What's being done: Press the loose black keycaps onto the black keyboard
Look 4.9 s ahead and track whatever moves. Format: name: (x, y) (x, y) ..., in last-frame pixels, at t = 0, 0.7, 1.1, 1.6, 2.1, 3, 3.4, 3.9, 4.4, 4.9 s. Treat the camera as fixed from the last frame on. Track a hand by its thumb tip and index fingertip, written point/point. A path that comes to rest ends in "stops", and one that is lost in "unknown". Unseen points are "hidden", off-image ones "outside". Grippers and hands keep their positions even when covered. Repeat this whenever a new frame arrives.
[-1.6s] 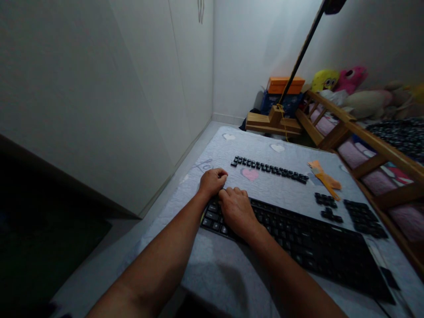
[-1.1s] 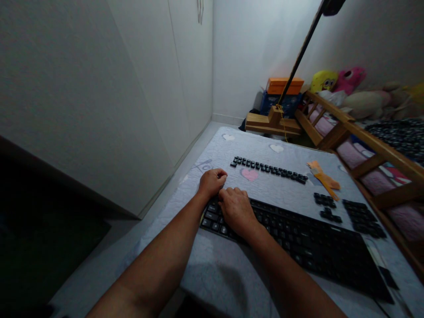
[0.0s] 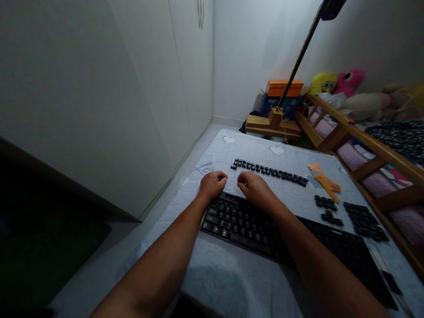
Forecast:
black keycap: (234, 168) (234, 168) (234, 168) (234, 168) (233, 166) (234, 171) (232, 180) (234, 184) (231, 185) (226, 191)
left hand: (226, 179)/(228, 180) (225, 179)/(228, 179) (225, 179)/(228, 180) (225, 180)/(228, 180) (225, 180)/(228, 179) (225, 180)/(228, 179) (228, 180)/(230, 178) (232, 187)/(233, 185) (232, 184)/(232, 186) (226, 174)/(227, 178)
right hand: (239, 184)/(238, 184) (242, 178)/(238, 172) (237, 171)/(236, 165) (236, 169)/(235, 165) (235, 169)/(236, 166) (236, 174)/(236, 175) (235, 184)/(235, 182) (239, 187)/(237, 187) (235, 187)/(233, 186) (229, 194)/(227, 191)

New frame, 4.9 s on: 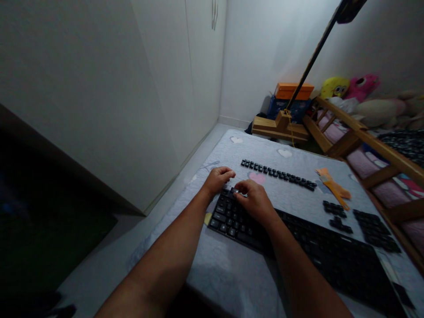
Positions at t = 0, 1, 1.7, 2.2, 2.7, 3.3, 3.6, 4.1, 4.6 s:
black keycap: (234, 191) (224, 198) hidden hidden hidden hidden hidden hidden hidden
right hand: (237, 194)/(234, 191) (224, 205)/(224, 203) (224, 205)/(222, 202) (224, 204)/(222, 201) (225, 202)/(223, 201) (223, 204)/(223, 204) (223, 203)/(223, 204) (224, 199)/(223, 205) (224, 198)/(224, 202)

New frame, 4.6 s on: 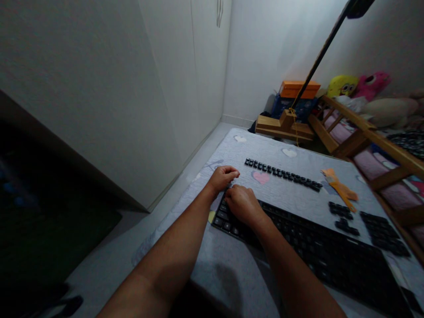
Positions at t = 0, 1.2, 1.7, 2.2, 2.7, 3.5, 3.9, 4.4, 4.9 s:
left hand: (240, 174)/(239, 176) (241, 175)/(240, 177) (241, 175)/(240, 177) (239, 173)/(239, 176) (239, 174)/(238, 176) (239, 176)/(239, 175) (240, 178)/(240, 176) (239, 174)/(240, 174) (243, 165)/(246, 161)
right hand: (228, 196)/(228, 201) (226, 197)/(227, 199) (226, 198)/(226, 200) (226, 197)/(226, 200) (227, 199)/(228, 199) (282, 209)/(278, 206) (291, 216)/(284, 213) stops

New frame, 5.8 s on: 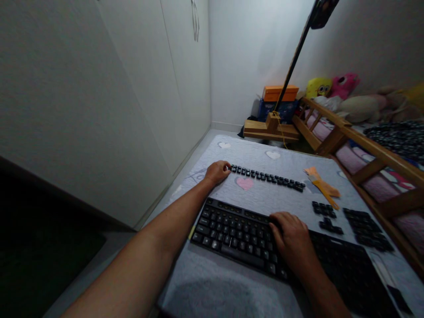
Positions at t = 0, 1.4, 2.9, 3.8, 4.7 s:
black keycap: (229, 169) (211, 199) (208, 206) stops
left hand: (229, 171)/(230, 168) (210, 204)/(213, 201) (206, 209)/(207, 208) (210, 207)/(208, 207) (210, 208)/(207, 207)

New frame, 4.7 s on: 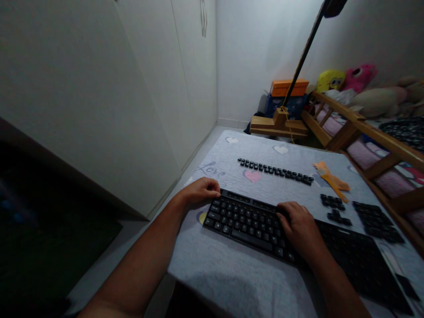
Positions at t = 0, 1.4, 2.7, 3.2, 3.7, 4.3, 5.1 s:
left hand: (220, 197)/(218, 196) (220, 197)/(219, 197) (222, 197)/(219, 196) (223, 198)/(218, 196) (222, 198)/(219, 196) (222, 199)/(218, 196) (223, 197)/(225, 190)

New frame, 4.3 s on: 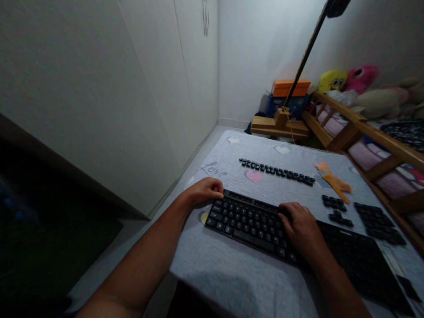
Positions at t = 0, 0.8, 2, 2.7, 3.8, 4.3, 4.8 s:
black keycap: (244, 164) (244, 164) (244, 164) (244, 164) (244, 163) (238, 171) (231, 186)
left hand: (224, 199)/(220, 196) (225, 197)/(227, 190) (237, 174)/(240, 172) (241, 165)/(245, 162) (242, 167)/(244, 164) (233, 174)/(236, 171) (227, 191)/(231, 186)

